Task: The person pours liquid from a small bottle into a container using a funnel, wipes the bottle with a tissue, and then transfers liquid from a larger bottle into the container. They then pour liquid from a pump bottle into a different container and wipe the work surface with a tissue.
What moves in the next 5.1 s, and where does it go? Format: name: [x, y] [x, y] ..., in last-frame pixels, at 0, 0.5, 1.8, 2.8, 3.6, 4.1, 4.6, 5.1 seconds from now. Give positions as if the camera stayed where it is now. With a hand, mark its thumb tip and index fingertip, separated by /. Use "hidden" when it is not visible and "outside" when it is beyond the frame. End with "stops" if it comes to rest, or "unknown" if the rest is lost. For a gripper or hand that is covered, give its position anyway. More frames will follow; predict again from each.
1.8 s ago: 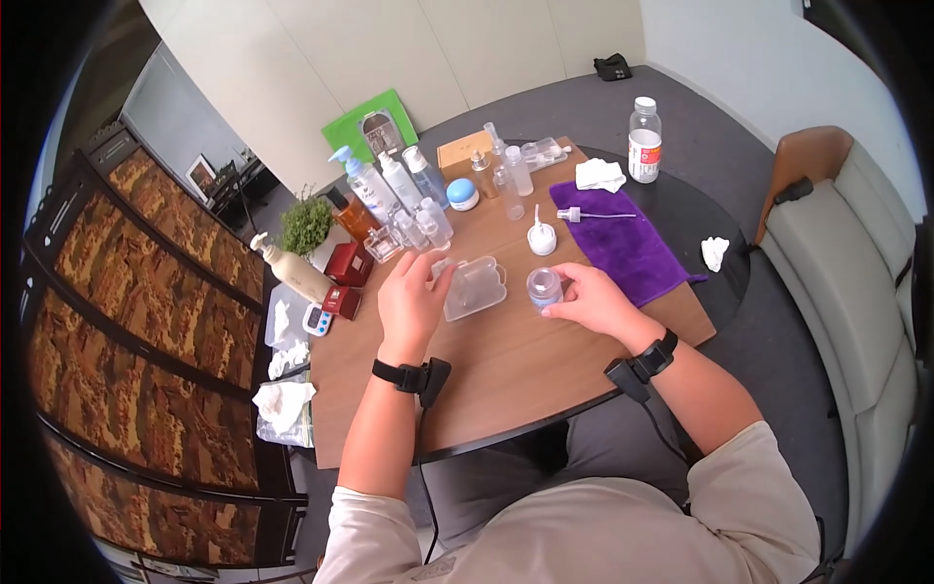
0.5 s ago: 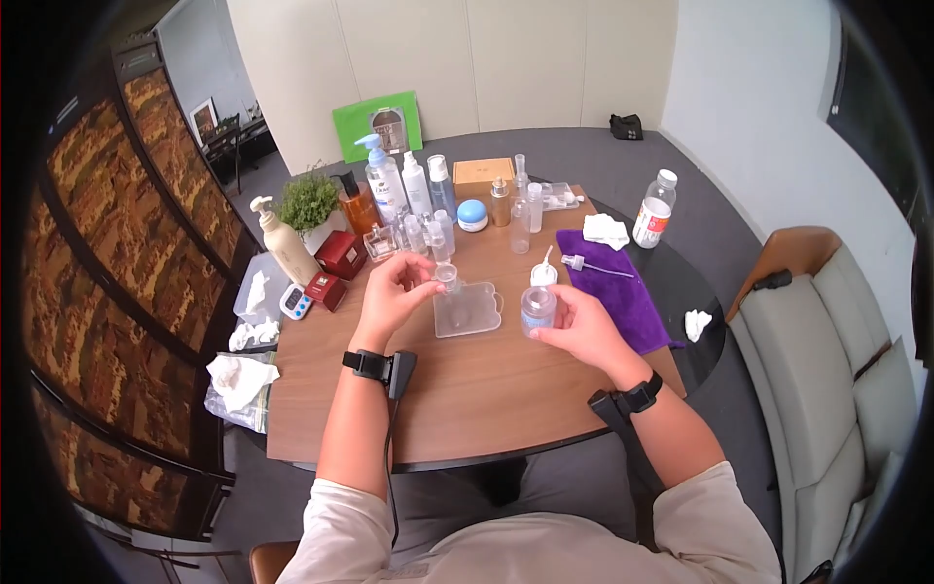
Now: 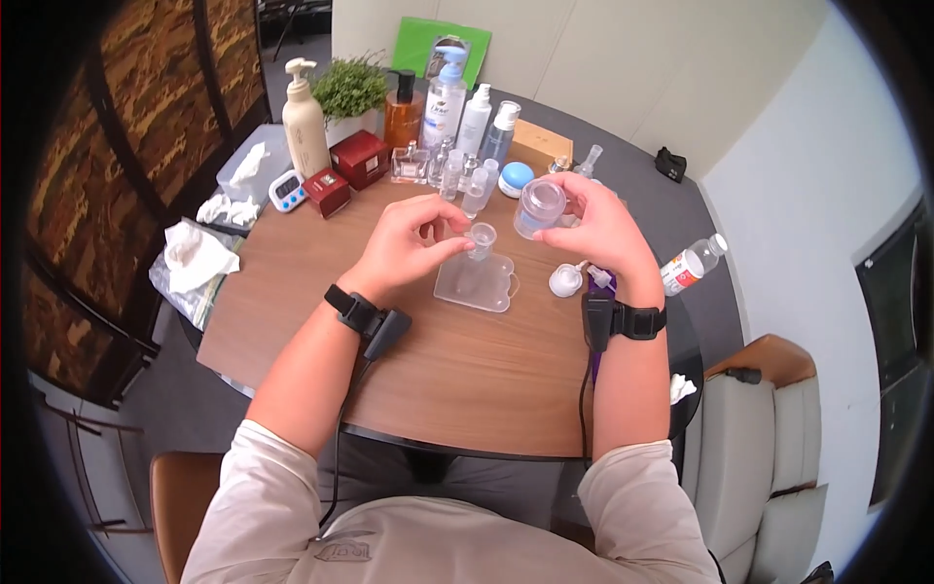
open clear bottle with pale blue label: [539, 210] [538, 212] [531, 218] [525, 224] stops
right hand: [537, 235]/[536, 192] [540, 235]/[534, 195] [535, 243]/[527, 196] [528, 248]/[518, 199] stops

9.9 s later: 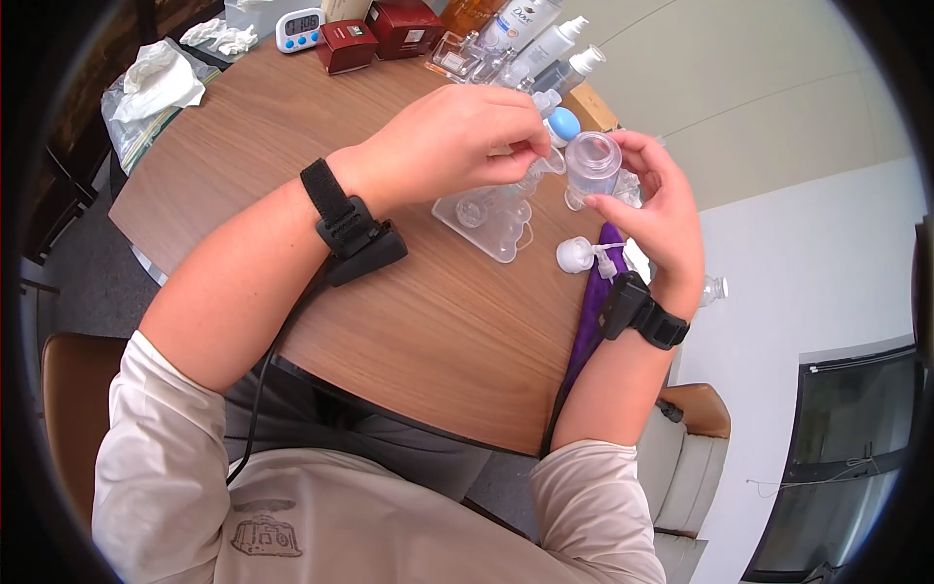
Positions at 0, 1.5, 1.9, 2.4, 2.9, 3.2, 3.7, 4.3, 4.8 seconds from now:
small clear plastic funnel: [549, 161] [548, 160] [546, 161] [545, 163] [540, 167] [537, 166] [532, 164] [527, 158] [528, 156]
open clear bottle with pale blue label: [593, 168] [590, 167] [588, 167] [585, 168] [567, 174] [555, 182] [541, 188] [535, 185] [543, 170]
left hand: [520, 152]/[531, 146] [521, 153]/[529, 146] [522, 153]/[530, 147] [520, 156]/[529, 149] [516, 160]/[526, 151] [510, 159]/[521, 151] [507, 159]/[517, 152] [500, 152]/[507, 143] [503, 148]/[510, 140]
right hand: [589, 200]/[602, 139] [587, 198]/[595, 137] [588, 196]/[594, 136] [588, 196]/[590, 136] [566, 200]/[578, 147] [555, 210]/[564, 154] [541, 217]/[547, 162] [535, 216]/[542, 157] [538, 196]/[553, 145]

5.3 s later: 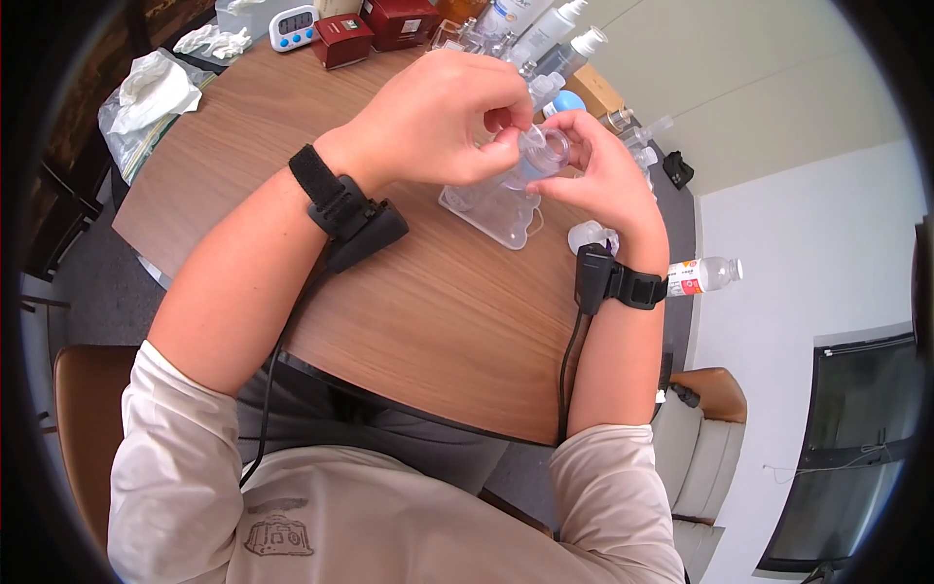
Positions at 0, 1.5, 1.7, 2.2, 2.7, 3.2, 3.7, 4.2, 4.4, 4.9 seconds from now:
small clear plastic funnel: [530, 139] [531, 135] [531, 134] [531, 133] [541, 130] [539, 129] [539, 127] [541, 127] [544, 125] [546, 120]
open clear bottle with pale blue label: [534, 159] [529, 158] [527, 161] [537, 145] [528, 156] [521, 168] [528, 163] [517, 177] [529, 171] [523, 170]
right hand: [533, 187]/[543, 134] [513, 185]/[523, 131] [510, 191]/[516, 137] [519, 170]/[535, 123] [524, 180]/[534, 132] [522, 194]/[527, 145] [527, 194]/[534, 144] [523, 204]/[526, 154] [532, 201]/[536, 153] [530, 194]/[532, 145]

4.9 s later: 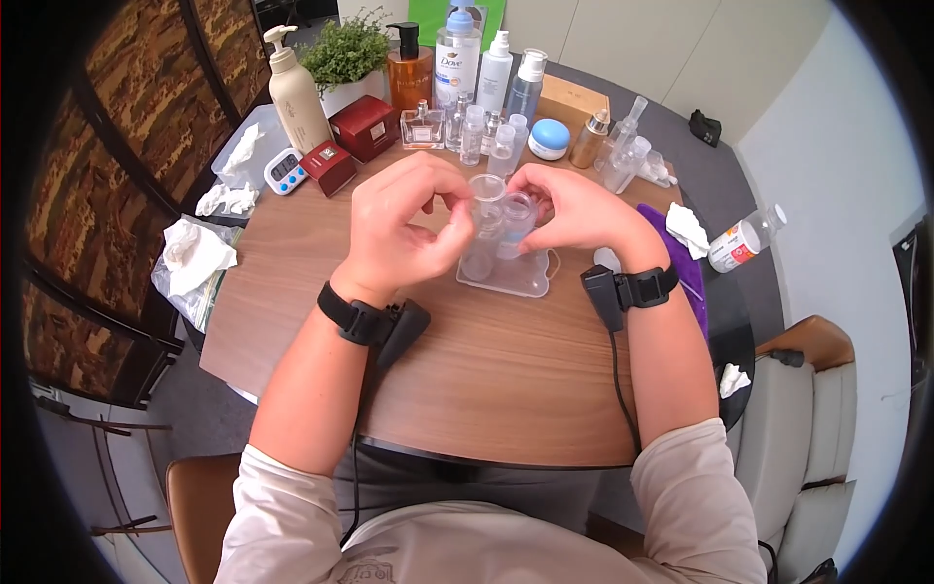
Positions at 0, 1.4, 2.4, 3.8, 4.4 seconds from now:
open clear bottle with pale blue label: [512, 225] [543, 176] stops
right hand: [526, 245]/[513, 198] [544, 205]/[542, 147] [547, 212]/[529, 151] [552, 208]/[523, 150] [552, 209]/[521, 150]

